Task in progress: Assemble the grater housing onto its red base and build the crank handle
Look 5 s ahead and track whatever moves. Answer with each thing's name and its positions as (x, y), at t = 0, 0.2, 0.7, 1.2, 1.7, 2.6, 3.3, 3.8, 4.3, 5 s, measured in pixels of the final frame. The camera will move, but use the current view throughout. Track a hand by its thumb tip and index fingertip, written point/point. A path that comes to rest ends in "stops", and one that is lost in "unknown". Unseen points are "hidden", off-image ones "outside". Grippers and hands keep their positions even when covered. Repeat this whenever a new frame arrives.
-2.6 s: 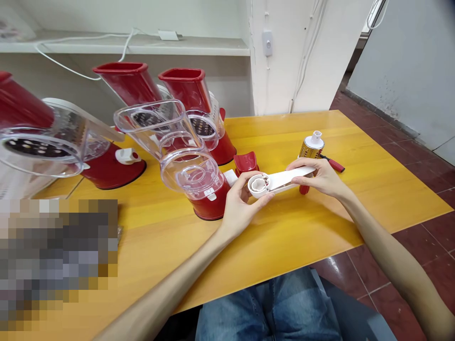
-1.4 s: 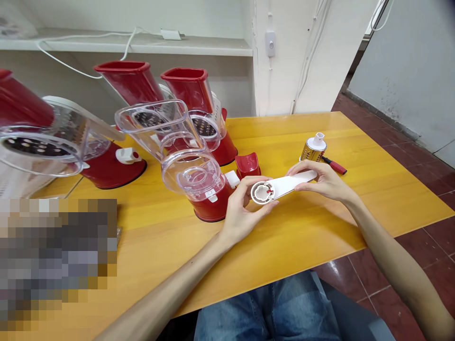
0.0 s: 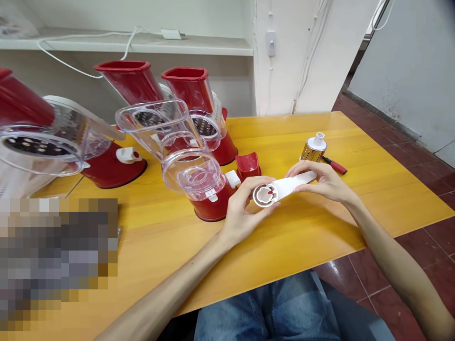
left hand: (277, 204)/(272, 184) (277, 204)/(271, 182) (277, 198)/(269, 175) (276, 195)/(276, 180) (276, 196)/(277, 177) (275, 197)/(276, 182) (279, 200)/(275, 174) (281, 203)/(271, 180) (280, 202)/(273, 176) (275, 194)/(266, 184)
right hand: (294, 192)/(291, 180) (292, 193)/(291, 181) (289, 191)/(291, 184) (288, 192)/(295, 186) (288, 193)/(297, 185) (289, 199)/(297, 187) (291, 200)/(295, 186) (294, 200)/(298, 187) (293, 200)/(296, 186) (284, 203)/(284, 191)

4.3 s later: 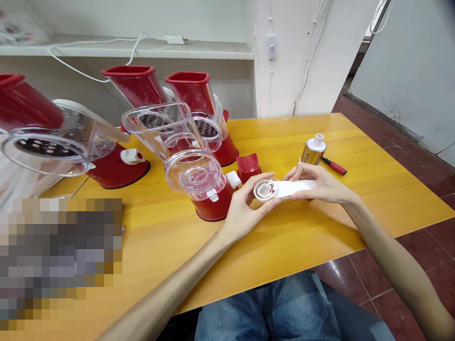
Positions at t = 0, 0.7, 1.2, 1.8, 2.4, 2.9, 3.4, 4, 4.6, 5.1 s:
white crank handle with red grip: (285, 189) (280, 191) (278, 194) (277, 195) (277, 198) (277, 199) (276, 196) (275, 195) (280, 190) (280, 190)
left hand: (280, 201)/(272, 176) (274, 194)/(266, 184) (273, 193)/(266, 187) (275, 198)/(266, 188) (277, 205)/(266, 190) (273, 198)/(267, 191) (273, 202)/(265, 191) (269, 193)/(263, 189) (279, 199)/(276, 184) (276, 199)/(276, 187)
right hand: (292, 200)/(296, 186) (283, 202)/(283, 191) (283, 208)/(283, 194) (280, 208)/(281, 192) (279, 209)/(273, 188) (278, 207)/(271, 188) (278, 207)/(282, 192) (277, 201)/(282, 192) (287, 183)/(287, 187) (287, 200)/(284, 189)

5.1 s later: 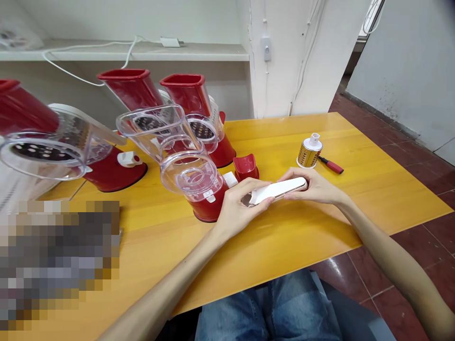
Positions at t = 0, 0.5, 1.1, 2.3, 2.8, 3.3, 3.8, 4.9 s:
left hand: (273, 199)/(273, 187) (273, 198)/(270, 188) (273, 203)/(273, 191) (268, 197)/(253, 192) (276, 205)/(264, 189) (273, 201)/(259, 193) (273, 195)/(263, 165) (273, 202)/(271, 184)
right hand: (283, 200)/(281, 189) (282, 194)/(279, 187) (286, 192)/(281, 190) (280, 195)/(283, 197) (273, 202)/(282, 200) (273, 202)/(284, 200) (280, 185)/(279, 192) (278, 202)/(266, 181)

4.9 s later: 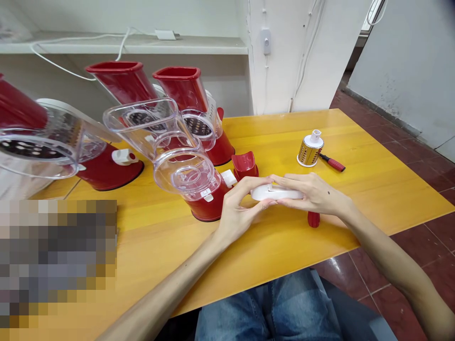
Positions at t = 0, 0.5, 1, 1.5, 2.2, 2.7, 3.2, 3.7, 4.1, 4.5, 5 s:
left hand: (273, 201)/(271, 183) (277, 199)/(269, 189) (276, 199)/(267, 188) (277, 199)/(268, 189) (277, 200)/(266, 191) (276, 200)/(268, 180) (274, 201)/(268, 178) (273, 200)/(269, 180) (271, 200)/(268, 182) (273, 200)/(271, 177) (272, 202)/(272, 182)
right hand: (278, 202)/(265, 179) (273, 188)/(265, 185) (271, 189)/(271, 191) (270, 189)/(272, 191) (270, 184)/(268, 190) (271, 186)/(263, 187) (276, 194)/(266, 180) (274, 193)/(267, 184) (274, 193)/(267, 182) (275, 193)/(269, 185) (274, 193)/(272, 192)

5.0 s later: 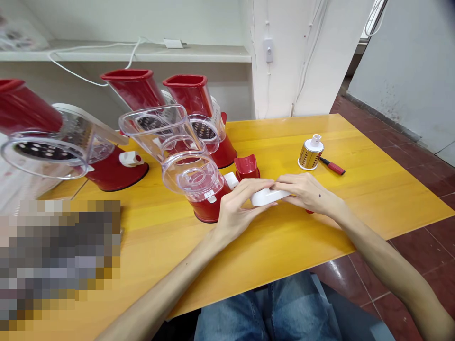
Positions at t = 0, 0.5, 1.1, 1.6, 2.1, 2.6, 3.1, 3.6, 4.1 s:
white crank handle with red grip: (277, 195) (275, 190) (280, 191) (278, 192) (274, 190) (274, 191) (273, 190) stops
left hand: (273, 204)/(274, 185) (260, 181)/(266, 183) (268, 195)/(274, 183) (275, 198)/(274, 181) (273, 196)/(268, 175) (274, 198)/(268, 178) (273, 197)/(269, 177) (272, 196)/(264, 168) (269, 198)/(260, 171)
right hand: (275, 195)/(273, 194) (280, 181)/(262, 178) (272, 201)/(276, 197) (271, 197)/(271, 190) (270, 195)/(270, 187) (270, 196)/(270, 187) (270, 194)/(271, 187) stops

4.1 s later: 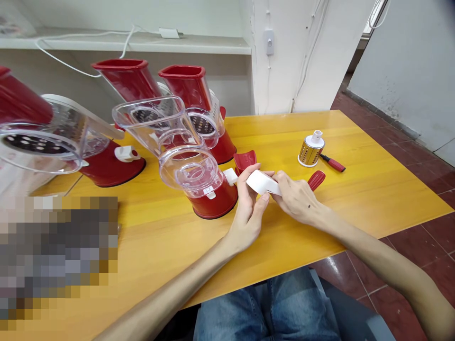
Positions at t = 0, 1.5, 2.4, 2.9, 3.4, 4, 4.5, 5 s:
white crank handle with red grip: (271, 186) (280, 187) (272, 182) (275, 182) (273, 201) (270, 187) (275, 185) (279, 193)
left hand: (270, 195)/(261, 167) (277, 195)/(269, 179) (256, 177)/(258, 178) (270, 191)/(261, 173) (271, 204)/(260, 213) (257, 197)/(254, 196) (269, 187)/(266, 185) (280, 197)/(277, 200)
right hand: (270, 188)/(269, 180) (272, 197)/(276, 196) (276, 191)/(275, 180) (281, 184)/(277, 180) (278, 203)/(274, 198) (283, 189)/(285, 176) (284, 177)/(288, 180) (287, 181)/(292, 184)

